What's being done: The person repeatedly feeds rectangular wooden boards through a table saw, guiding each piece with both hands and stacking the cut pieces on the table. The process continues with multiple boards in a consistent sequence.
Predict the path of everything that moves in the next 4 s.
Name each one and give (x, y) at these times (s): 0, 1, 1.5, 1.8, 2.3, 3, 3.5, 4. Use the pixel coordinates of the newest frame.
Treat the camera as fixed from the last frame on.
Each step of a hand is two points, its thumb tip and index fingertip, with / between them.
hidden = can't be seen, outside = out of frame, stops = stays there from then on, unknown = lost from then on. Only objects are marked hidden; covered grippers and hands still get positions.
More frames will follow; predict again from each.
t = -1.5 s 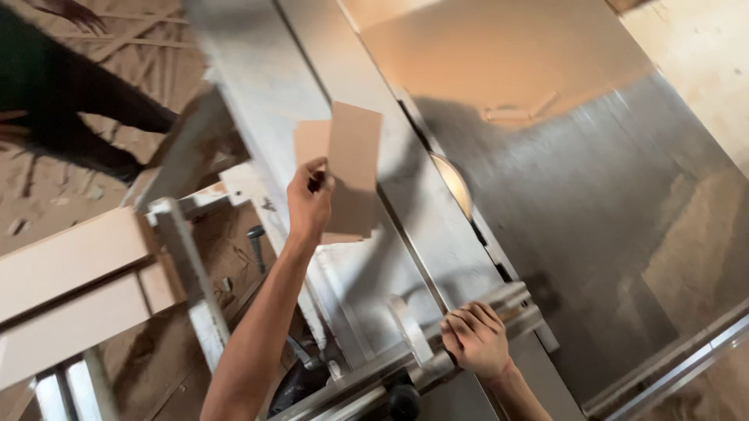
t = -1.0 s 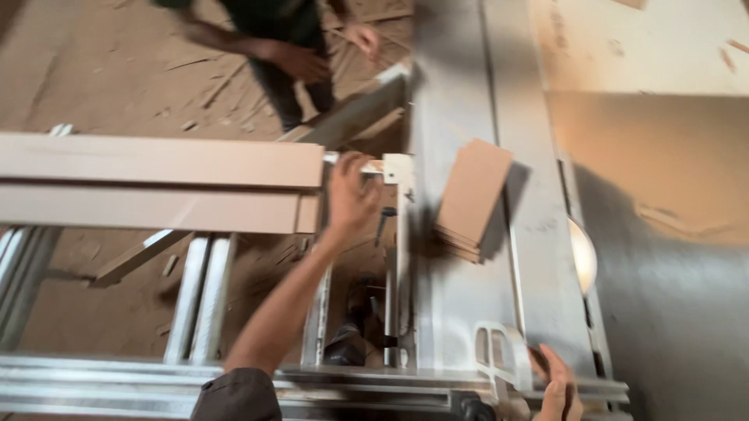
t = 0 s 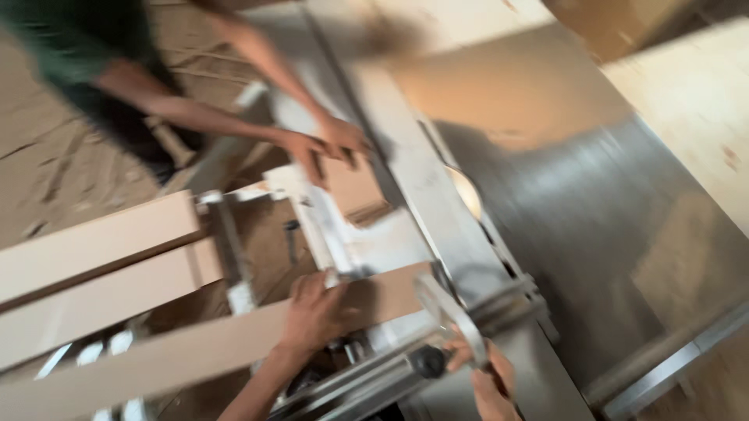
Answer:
MDF board: (205, 354) (399, 306) (392, 311) (393, 305) (360, 288) (708, 246) (647, 264) (611, 201)
sliding saw table with aluminium crosscut fence: (404, 269) (412, 234) (408, 235) (403, 228) (439, 283) stops
curved metal flip stop: (451, 316) (433, 314) stops
left hand: (349, 314)/(339, 281) (336, 323)/(329, 314) (335, 323)/(327, 315) (339, 313)/(326, 319) (300, 279)/(292, 280) outside/(581, 365) (520, 337)/(519, 319) (464, 257)/(472, 246)
right hand: (478, 375)/(461, 342) (462, 282)/(470, 276) (461, 290)/(467, 286) (462, 276)/(463, 272) (477, 306)/(504, 275) (589, 415)/(583, 382) (587, 303)/(580, 295) (660, 201)/(671, 203)

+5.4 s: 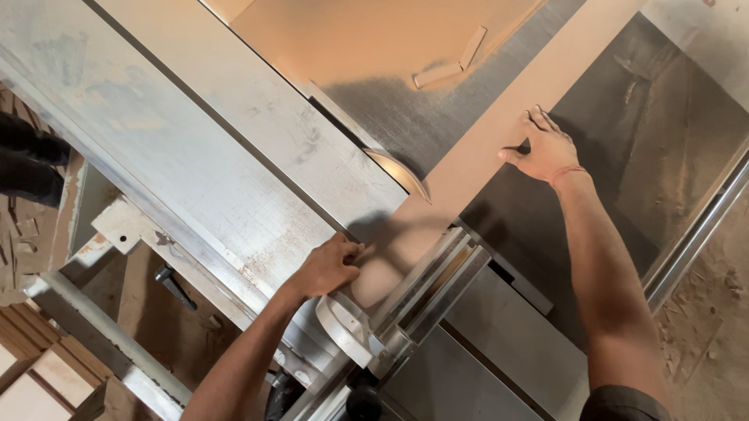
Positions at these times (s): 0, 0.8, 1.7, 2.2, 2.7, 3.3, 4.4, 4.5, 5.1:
MDF board: (503, 138) (574, 101) (550, 111) (501, 149) (504, 138) (511, 132) (574, 107) (578, 117) (477, 164)
short rectangular MDF piece: hidden (392, 251) (225, 197) (219, 191) (219, 191) (219, 191) (219, 191) hidden hidden
short rectangular MDF piece: hidden hidden hidden hidden hidden hidden (246, 198) (225, 203) (218, 191)
sliding saw table with aluminium crosscut fence: (322, 234) (312, 231) (317, 245) (317, 245) (318, 230) (319, 233) (288, 276) stops
left hand: (353, 273)/(356, 251) (354, 266)/(355, 257) (270, 232)/(256, 210) (366, 265)/(366, 248) (359, 278)/(359, 247) (355, 275)/(356, 260) (227, 222)/(212, 207) (206, 226)/(192, 213) (374, 239)/(373, 219)
right hand: (501, 155)/(525, 115) (524, 142)/(564, 142) (540, 163)/(533, 161) (525, 135)/(535, 120) (495, 164)/(517, 121) (490, 160)/(513, 115) (563, 152)/(573, 154) (582, 155)/(584, 162) (529, 185)/(526, 178)

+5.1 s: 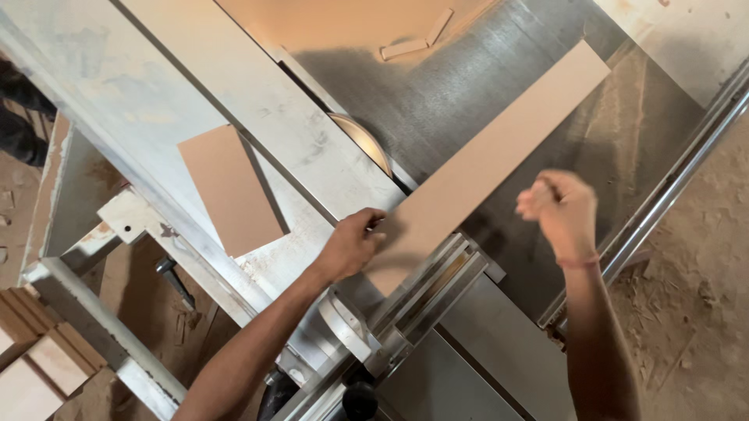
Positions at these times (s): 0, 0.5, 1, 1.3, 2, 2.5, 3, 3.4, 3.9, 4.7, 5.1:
MDF board: (489, 161) (481, 163) (476, 163) (482, 152) (550, 140) (565, 143) (496, 186) (449, 195) (437, 203) (454, 176) (509, 174)
short rectangular MDF piece: hidden hidden hidden hidden (397, 248) (260, 193) (228, 193) stops
sliding saw table with aluminium crosscut fence: (316, 246) (335, 217) (336, 220) (333, 223) (328, 223) (320, 252) (320, 252) (320, 252) (330, 223) (332, 240) (329, 234)
left hand: (387, 233)/(386, 213) (367, 258)/(368, 241) (364, 262)/(364, 253) (362, 259)/(363, 254) (374, 258)/(365, 253) (240, 225)/(228, 207) (364, 227)/(369, 217) (368, 242)/(373, 225) (354, 268)/(360, 251) (350, 274)/(359, 253) (362, 259)/(357, 252)
right hand: (538, 182)/(535, 175) (502, 149)/(522, 120) (494, 160)/(503, 124) (490, 158)/(500, 122) (529, 160)/(546, 139) (555, 153)/(567, 144) (519, 197)/(509, 198) (534, 150)/(548, 140) (497, 173)/(508, 137) (486, 167)/(501, 130) (532, 184)/(551, 140)

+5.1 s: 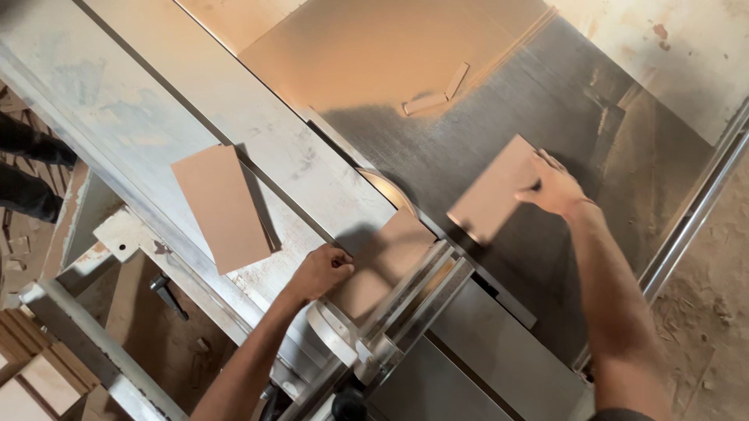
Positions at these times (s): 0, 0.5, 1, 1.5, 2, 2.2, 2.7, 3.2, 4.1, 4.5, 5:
MDF board: (497, 187) (516, 215) (511, 189) (416, 228) (390, 259) (392, 263) (389, 274) (381, 281) (200, 216) (196, 230) (196, 230)
short rectangular MDF piece: (382, 263) (374, 229) (222, 210) (222, 210) (222, 210) (222, 210) (222, 210) (222, 210) hidden hidden hidden
sliding saw table with aluminium crosscut fence: (314, 240) (301, 248) (301, 248) (301, 248) (301, 248) (318, 239) (316, 260) (308, 258) (303, 284) (309, 276) (309, 276)
left hand: (351, 269)/(347, 263) (329, 250)/(331, 221) (204, 231)/(179, 219) (358, 253)/(357, 238) (361, 278)/(354, 270) (360, 282)/(352, 270) (356, 284)/(351, 273) (357, 275)/(346, 268) (198, 228)/(189, 218) (174, 258)/(150, 252) (164, 348)/(153, 344)
right hand: (519, 196)/(535, 154) (507, 169)/(554, 159) (553, 158)/(556, 147) (470, 204)/(466, 193) (510, 275)/(506, 272) (453, 313)/(449, 311) (376, 318)/(390, 309) (372, 315)/(389, 306) (371, 318)/(375, 310) (460, 260)/(462, 262) (428, 243)/(436, 236)

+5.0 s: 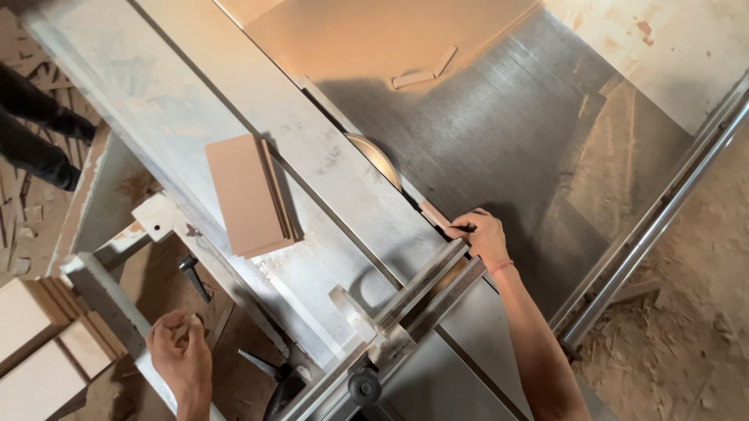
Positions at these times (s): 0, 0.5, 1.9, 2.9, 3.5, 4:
long MDF board: (41, 384) (41, 384) (293, 339) (326, 315) (302, 324) (267, 345)
sliding saw table with aluminium crosscut fence: (339, 251) (339, 251) (339, 251) (316, 240) (312, 239) (326, 240)
curved metal flip stop: (353, 313) (353, 313) (359, 355) (347, 322) stops
left hand: (194, 318)/(184, 315) (82, 371)/(54, 367) (250, 372)/(232, 353) (277, 353)/(257, 353) (250, 356)/(236, 354) (161, 379)/(103, 349)
right hand: (446, 231)/(454, 224) (490, 268)/(504, 259) outside/(373, 379) (363, 290)/(374, 283) (369, 280)/(367, 274) (363, 358)/(369, 287)

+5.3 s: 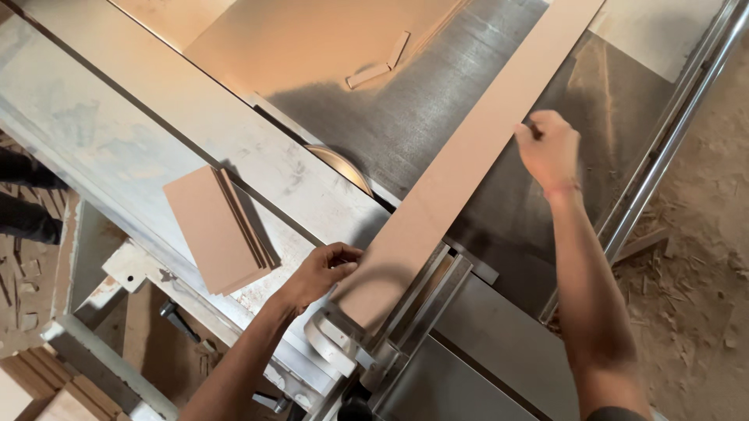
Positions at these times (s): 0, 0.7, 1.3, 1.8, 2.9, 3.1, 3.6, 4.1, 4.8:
long MDF board: (480, 146) (473, 142) (465, 136) (474, 126) (535, 134) (533, 116) (452, 132) (457, 136) (460, 133)
short rectangular MDF piece: hidden hidden hidden hidden (228, 200) (195, 217) stops
sliding saw table with aluminium crosscut fence: (310, 246) (310, 246) (313, 246) (302, 242) (267, 264) (267, 264) (267, 264) (287, 230) (290, 245)
left hand: (357, 264)/(363, 252) (343, 280)/(347, 258) (342, 284)/(341, 272) (343, 286)/(341, 275) (208, 238)/(197, 224) (179, 239)/(154, 225) (334, 257)/(335, 232) (331, 280)/(334, 257) (334, 279)/(335, 264)
right hand: (521, 126)/(531, 120) (485, 140)/(492, 108) (471, 158)/(481, 120) (465, 156)/(474, 116) (560, 133)/(557, 135) (552, 150)/(547, 162) (492, 142)/(489, 149) (455, 154)/(473, 117) (447, 156)/(462, 116)

